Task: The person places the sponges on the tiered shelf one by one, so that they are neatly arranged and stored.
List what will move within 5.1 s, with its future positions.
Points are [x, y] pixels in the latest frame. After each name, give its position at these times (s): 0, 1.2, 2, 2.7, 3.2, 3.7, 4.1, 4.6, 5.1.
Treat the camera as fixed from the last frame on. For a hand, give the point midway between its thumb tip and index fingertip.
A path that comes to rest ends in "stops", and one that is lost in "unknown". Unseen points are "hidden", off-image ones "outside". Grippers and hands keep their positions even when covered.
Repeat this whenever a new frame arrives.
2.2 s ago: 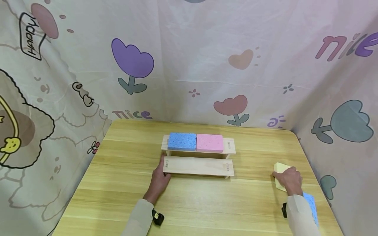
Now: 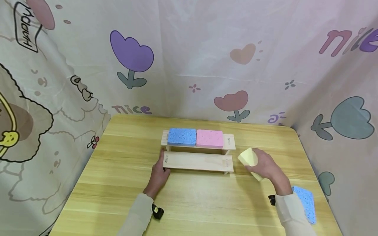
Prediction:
yellow sponge: [253, 163] [227, 166] [203, 165] [184, 162] [180, 160] stops
right hand: [247, 159] [221, 165] [195, 166] [174, 164] [169, 162] stops

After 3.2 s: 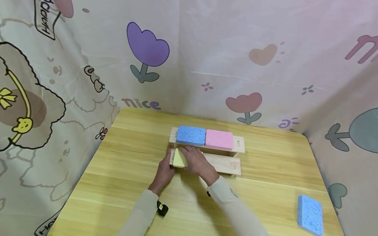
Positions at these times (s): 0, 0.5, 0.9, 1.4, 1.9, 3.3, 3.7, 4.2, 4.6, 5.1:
right hand: [177, 160] [177, 159] [177, 159] [176, 159] [177, 158] [200, 168] [216, 175] [246, 172] [271, 176] [302, 187]

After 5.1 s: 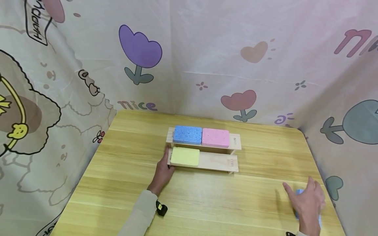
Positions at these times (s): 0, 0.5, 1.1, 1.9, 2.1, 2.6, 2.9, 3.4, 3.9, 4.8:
blue sponge: [308, 208] [308, 208] [308, 208] [309, 208] [309, 208] [310, 209] [306, 206] [288, 195] [273, 182] [243, 168]
right hand: [298, 181] [308, 195] [306, 206] [308, 210] [308, 210] [309, 210] [306, 207] [287, 192] [269, 179] [238, 168]

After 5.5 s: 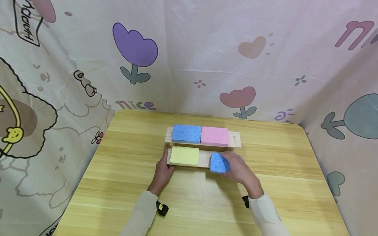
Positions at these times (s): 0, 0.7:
blue sponge: [223, 165] [213, 160]
right hand: [217, 166] [207, 161]

